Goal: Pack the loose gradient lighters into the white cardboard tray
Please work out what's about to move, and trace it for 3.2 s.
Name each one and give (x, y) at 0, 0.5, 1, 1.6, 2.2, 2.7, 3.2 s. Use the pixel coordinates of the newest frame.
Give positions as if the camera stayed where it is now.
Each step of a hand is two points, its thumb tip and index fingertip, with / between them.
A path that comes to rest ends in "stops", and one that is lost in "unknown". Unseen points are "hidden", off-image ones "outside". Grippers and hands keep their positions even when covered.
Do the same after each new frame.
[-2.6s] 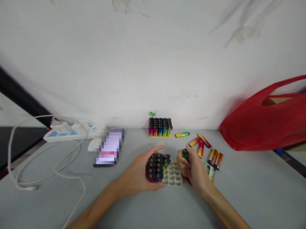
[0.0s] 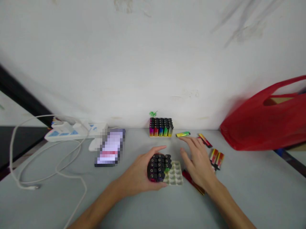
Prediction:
green-yellow gradient lighter: (183, 134) (180, 144) (176, 148) (185, 149) (185, 150) (190, 152) (189, 153)
right hand: (182, 147)/(178, 139) (185, 148)/(176, 141) (176, 150)/(171, 145) (183, 141)/(180, 146) (184, 141)/(180, 148) (186, 144)/(193, 162) (186, 142)/(191, 162)

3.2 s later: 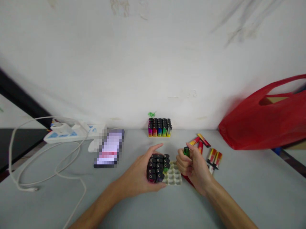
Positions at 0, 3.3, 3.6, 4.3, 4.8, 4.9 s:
green-yellow gradient lighter: (186, 153) (187, 152) (187, 152) (186, 152) (177, 163) (174, 174)
right hand: (184, 142)/(190, 162) (185, 141)/(189, 160) (184, 142)/(188, 161) (184, 142)/(186, 160) (174, 160)/(175, 163) (171, 172)/(172, 170)

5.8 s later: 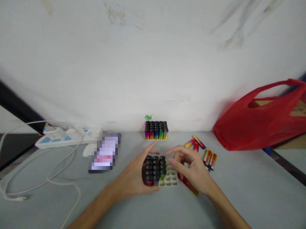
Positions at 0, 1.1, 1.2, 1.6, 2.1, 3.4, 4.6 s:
green-yellow gradient lighter: hidden (192, 170) (193, 164) (177, 191) (185, 149) (174, 156) (175, 158)
right hand: (168, 160)/(166, 156) (186, 172)/(190, 171) (185, 169)/(189, 169) (176, 204)/(168, 196) (181, 152)/(178, 156) (175, 144)/(173, 167) (173, 146)/(175, 166)

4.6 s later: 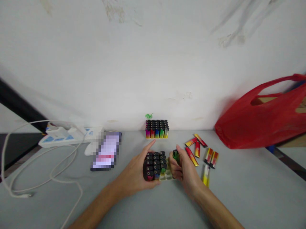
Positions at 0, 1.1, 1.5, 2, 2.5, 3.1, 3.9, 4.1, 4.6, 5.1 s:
green-yellow gradient lighter: (176, 156) (174, 158) (171, 162) (166, 175) stops
red-yellow gradient lighter: (192, 156) (192, 156) hidden hidden hidden (188, 165) (179, 148) (182, 151) (182, 154) (181, 154)
right hand: (174, 145)/(176, 165) (175, 145)/(169, 163) (167, 160)/(166, 161) (164, 178)/(162, 173) (164, 178)/(166, 175) (182, 158)/(190, 164) (178, 140)/(176, 152) (180, 140)/(186, 161) (177, 148)/(183, 164) (177, 144)/(183, 163)

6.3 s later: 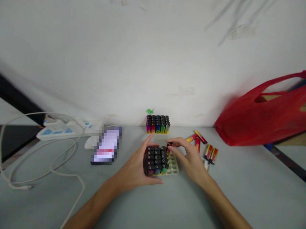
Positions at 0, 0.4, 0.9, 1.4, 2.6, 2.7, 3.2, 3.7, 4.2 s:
red-yellow gradient lighter: (191, 138) (191, 138) (187, 140) (174, 141) (187, 145) (187, 145) (182, 148) stops
left hand: (162, 184)/(153, 135) (161, 182)/(152, 134) (160, 177)/(153, 135) stops
right hand: (170, 147)/(166, 142) (168, 150)/(165, 148) (187, 141)/(183, 137) (174, 146)/(171, 145) (187, 133)/(188, 153) (185, 134)/(187, 153) (178, 142)/(183, 156) (180, 138)/(182, 156) (178, 142)/(183, 156)

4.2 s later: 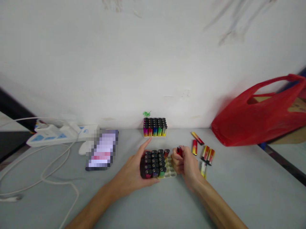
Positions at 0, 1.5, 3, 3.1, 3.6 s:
red-yellow gradient lighter: (179, 151) (168, 156) stops
red-yellow gradient lighter: hidden hidden (179, 145) (179, 153) (181, 151)
right hand: (176, 144)/(181, 159) (167, 155)/(168, 152) (174, 143)/(174, 150) (177, 140)/(173, 154) (178, 140)/(183, 160)

